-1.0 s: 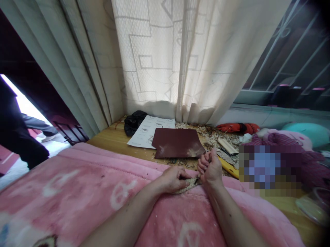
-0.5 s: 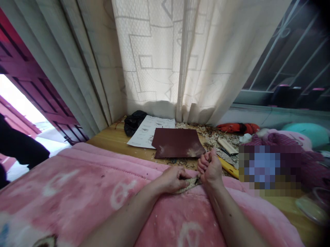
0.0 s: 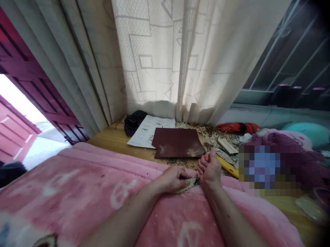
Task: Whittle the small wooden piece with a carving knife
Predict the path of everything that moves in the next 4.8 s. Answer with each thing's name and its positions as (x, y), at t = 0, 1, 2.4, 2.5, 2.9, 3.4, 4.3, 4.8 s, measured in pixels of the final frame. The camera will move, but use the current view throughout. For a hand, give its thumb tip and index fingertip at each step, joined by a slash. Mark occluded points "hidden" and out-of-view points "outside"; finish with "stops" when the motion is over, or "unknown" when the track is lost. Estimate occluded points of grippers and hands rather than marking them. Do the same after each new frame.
right hand: (216, 148)/(208, 160) (207, 155)/(200, 169) (213, 149)/(206, 161) (213, 148)/(205, 160) (210, 147)/(203, 159) (207, 147)/(204, 159) (214, 146)/(207, 158) (213, 149)/(207, 160)

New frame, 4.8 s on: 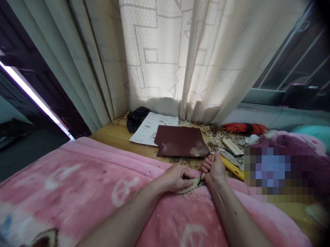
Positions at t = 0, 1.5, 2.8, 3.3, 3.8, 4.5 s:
left hand: (192, 184)/(189, 187) (193, 184)/(194, 186) (193, 183)/(192, 187) (192, 184)/(191, 187) (194, 183)/(202, 185) (192, 184)/(197, 184)
right hand: (219, 150)/(212, 160) (223, 148)/(215, 160) (225, 152)/(214, 163) (221, 151)/(213, 161) (222, 150)/(218, 159) (224, 147)/(214, 155)

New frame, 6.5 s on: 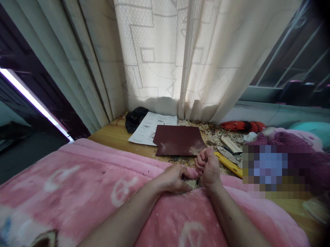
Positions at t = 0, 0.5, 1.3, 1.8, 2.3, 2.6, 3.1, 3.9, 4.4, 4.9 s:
right hand: (212, 147)/(205, 159) (223, 152)/(214, 161) (218, 148)/(210, 159) (220, 150)/(211, 160) (214, 148)/(208, 160) (221, 146)/(215, 158) (224, 147)/(215, 159) (217, 147)/(211, 159) (212, 146)/(206, 159) (208, 146)/(204, 159)

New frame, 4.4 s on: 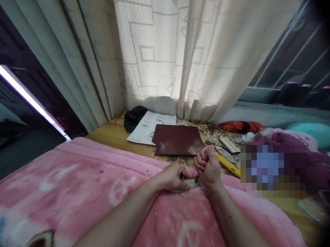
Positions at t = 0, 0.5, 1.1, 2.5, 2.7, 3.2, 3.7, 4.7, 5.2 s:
right hand: (210, 146)/(205, 159) (207, 146)/(203, 159) (218, 150)/(210, 159) (215, 149)/(207, 160) (217, 149)/(208, 159) (214, 147)/(207, 158) (210, 146)/(206, 158) (222, 148)/(212, 159) (218, 150)/(209, 159)

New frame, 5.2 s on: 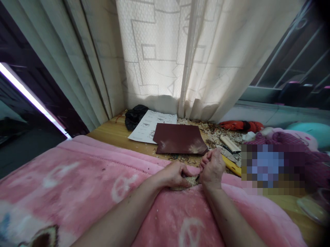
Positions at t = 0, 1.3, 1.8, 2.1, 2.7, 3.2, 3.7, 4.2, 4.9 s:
right hand: (219, 149)/(209, 158) (213, 147)/(206, 158) (216, 147)/(208, 157) (207, 144)/(203, 157) (214, 145)/(207, 156) (204, 143)/(201, 155) (207, 144)/(202, 156) (216, 143)/(211, 156) (213, 143)/(208, 154)

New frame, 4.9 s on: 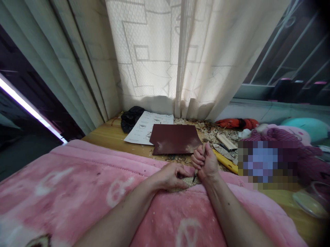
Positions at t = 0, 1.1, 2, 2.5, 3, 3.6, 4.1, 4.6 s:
right hand: (208, 142)/(204, 154) (197, 145)/(197, 160) (210, 142)/(205, 154) (213, 141)/(206, 152) (211, 142)/(205, 153) (210, 142)/(203, 154) (194, 148)/(192, 162) (205, 148)/(199, 160)

